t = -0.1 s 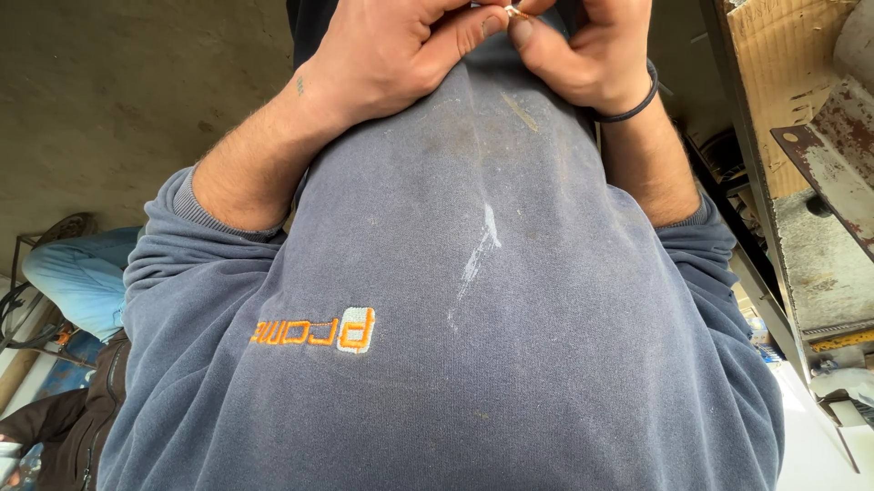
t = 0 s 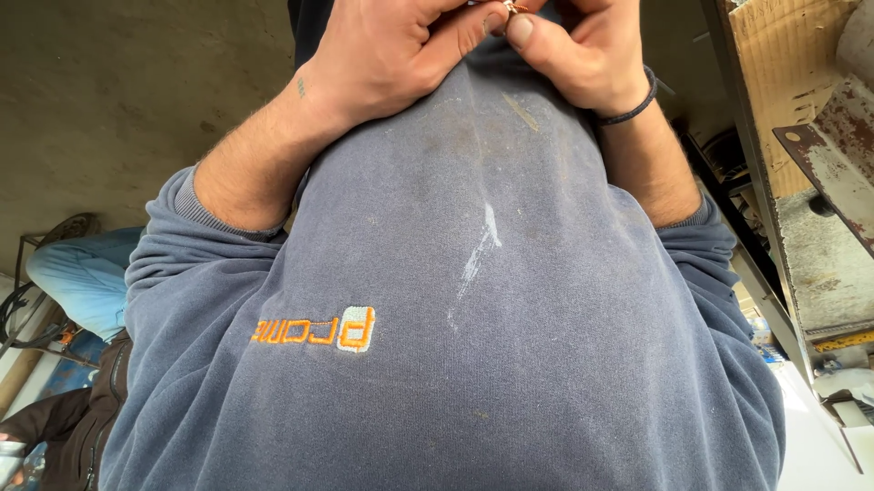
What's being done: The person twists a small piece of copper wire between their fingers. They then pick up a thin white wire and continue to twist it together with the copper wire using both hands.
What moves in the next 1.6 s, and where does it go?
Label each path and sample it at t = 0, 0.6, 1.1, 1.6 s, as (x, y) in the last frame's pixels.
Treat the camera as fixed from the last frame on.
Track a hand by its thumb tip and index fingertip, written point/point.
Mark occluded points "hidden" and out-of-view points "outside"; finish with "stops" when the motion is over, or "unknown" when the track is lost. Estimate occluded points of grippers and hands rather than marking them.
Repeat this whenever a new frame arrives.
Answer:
left hand: (490, 18)/(507, 5) (477, 10)/(467, 18) (476, 16)/(472, 19) (464, 18)/(451, 31)
right hand: (521, 24)/(513, 12) (521, 6)/(522, 19) outside/(524, 3) (516, 24)/outside

